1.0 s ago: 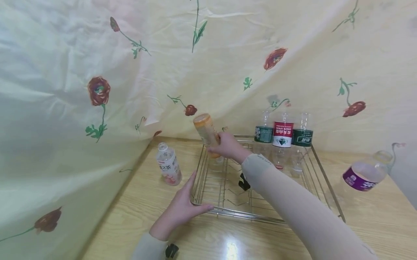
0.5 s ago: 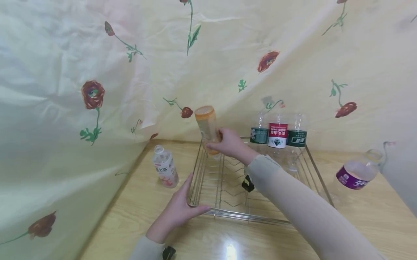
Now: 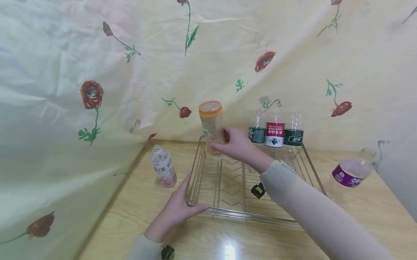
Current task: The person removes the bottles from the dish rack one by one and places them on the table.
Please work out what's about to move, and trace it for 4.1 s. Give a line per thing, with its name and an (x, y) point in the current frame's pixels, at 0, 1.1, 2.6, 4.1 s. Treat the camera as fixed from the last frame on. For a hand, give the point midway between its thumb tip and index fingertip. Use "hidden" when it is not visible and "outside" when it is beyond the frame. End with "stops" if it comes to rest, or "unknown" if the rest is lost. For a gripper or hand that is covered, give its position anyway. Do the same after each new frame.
clear bottle with orange label: (213, 128) (234, 134) (253, 146) (260, 163)
right hand: (219, 140) (239, 147) (259, 159) (272, 177)

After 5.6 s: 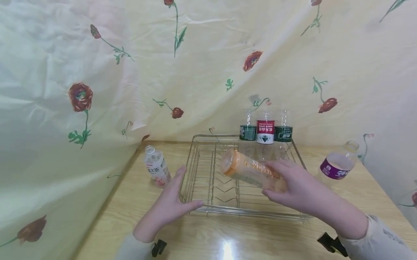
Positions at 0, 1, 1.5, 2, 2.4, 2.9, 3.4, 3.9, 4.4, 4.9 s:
clear bottle with orange label: (251, 170) (252, 181) (251, 188) (248, 189) (248, 192) (241, 193) (239, 189) (238, 186) (227, 183) (216, 181)
left hand: (201, 182) (225, 180) (236, 185) (243, 187) (242, 189) (236, 196) (235, 192) (228, 189) (220, 188) (212, 187)
right hand: (269, 178) (269, 186) (268, 192) (267, 193) (263, 194) (258, 196) (256, 192) (257, 183) (274, 172) (283, 170)

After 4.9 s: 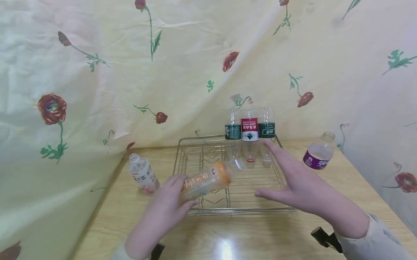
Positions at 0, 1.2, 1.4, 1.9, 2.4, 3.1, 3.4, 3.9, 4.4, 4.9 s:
clear bottle with orange label: (203, 183) (176, 172) (171, 173) (162, 175) (156, 177) (150, 181) (147, 182) (146, 182) (149, 184) (150, 184)
left hand: (199, 190) (176, 187) (173, 186) (166, 188) (162, 189) (160, 192) stops
right hand: (266, 165) (284, 176) (287, 177) (293, 182) (296, 185) (298, 187) stops

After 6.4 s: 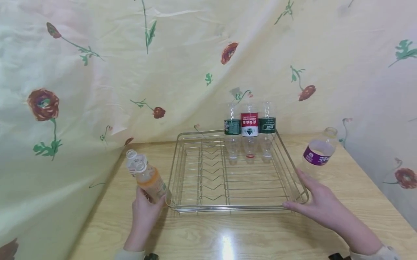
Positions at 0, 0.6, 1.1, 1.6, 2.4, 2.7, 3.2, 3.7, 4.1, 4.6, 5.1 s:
left hand: (164, 190) (164, 191) (163, 190) (159, 187) (151, 180) (147, 177) (148, 171) (157, 164) (170, 160) (188, 155) (205, 150)

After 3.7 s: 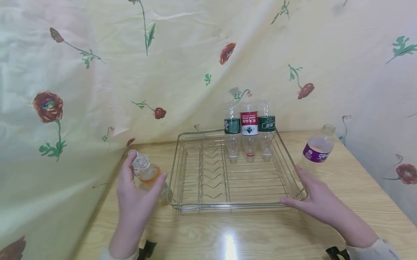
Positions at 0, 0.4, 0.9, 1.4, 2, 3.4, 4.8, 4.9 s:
left hand: (158, 163) (171, 158) (187, 154) (204, 148) (215, 141) (227, 134) (233, 133) (234, 133)

